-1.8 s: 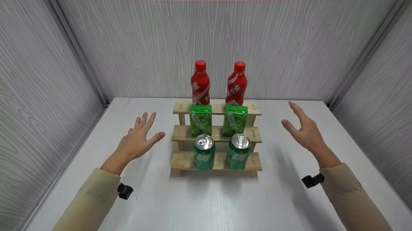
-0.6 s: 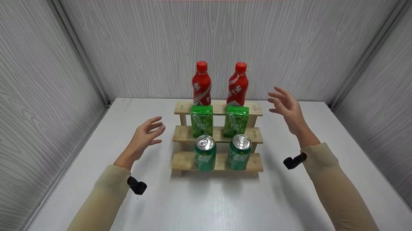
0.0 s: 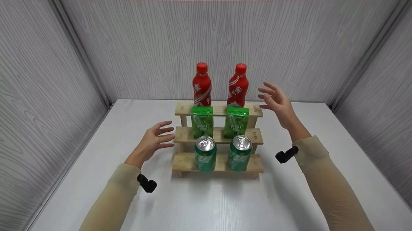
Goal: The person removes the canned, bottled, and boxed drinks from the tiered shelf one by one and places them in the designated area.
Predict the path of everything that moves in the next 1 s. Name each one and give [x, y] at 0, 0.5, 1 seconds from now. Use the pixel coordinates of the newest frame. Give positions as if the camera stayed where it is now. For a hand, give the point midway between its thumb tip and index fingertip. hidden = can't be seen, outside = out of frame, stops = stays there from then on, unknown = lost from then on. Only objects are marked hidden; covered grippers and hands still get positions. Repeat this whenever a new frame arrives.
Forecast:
right hand: [260, 87] [254, 84] [250, 83]

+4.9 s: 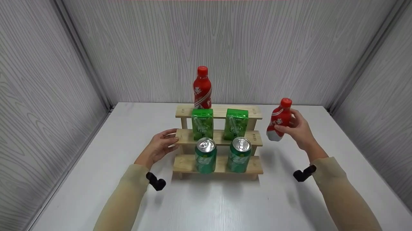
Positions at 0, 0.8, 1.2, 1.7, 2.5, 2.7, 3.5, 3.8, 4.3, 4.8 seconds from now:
red drink bottle: [279, 121] [280, 130] [280, 133] [277, 137] stops
right hand: [277, 113] [278, 123] [277, 127] [275, 129] [284, 125] [287, 121] [297, 102] [291, 96] [273, 88] [251, 82]

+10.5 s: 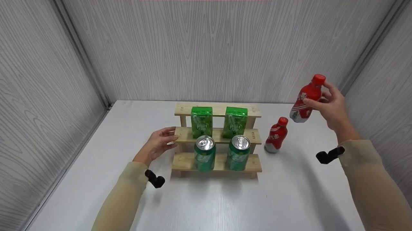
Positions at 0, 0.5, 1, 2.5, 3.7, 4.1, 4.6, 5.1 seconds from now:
red drink bottle: [307, 99] [313, 110] [310, 120] [301, 138] stops
right hand: [309, 87] [314, 97] [313, 107] [303, 125] [317, 131] [315, 130] [306, 127] [289, 123]

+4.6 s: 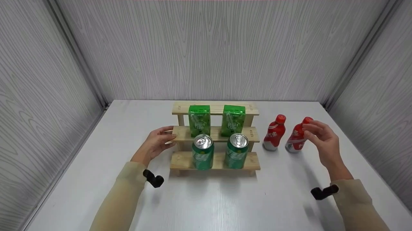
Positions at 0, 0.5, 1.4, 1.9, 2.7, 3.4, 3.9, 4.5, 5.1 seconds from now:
green drink carton: [233, 121] [233, 121] [233, 121] [233, 121] [233, 121] [233, 121] [243, 121] [257, 123] [277, 131]
right hand: [304, 124] [287, 120] [252, 112] [241, 112] [236, 113] [236, 113] [245, 113] [261, 115] [281, 124]

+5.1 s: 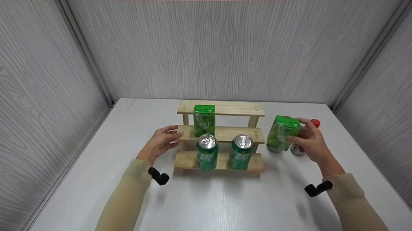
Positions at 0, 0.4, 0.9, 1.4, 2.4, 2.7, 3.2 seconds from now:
green drink carton: [283, 133] [285, 145] [283, 154] [281, 156] stops
right hand: [287, 126] [289, 137] [285, 145] [284, 148] [302, 142] [302, 136] [289, 127]

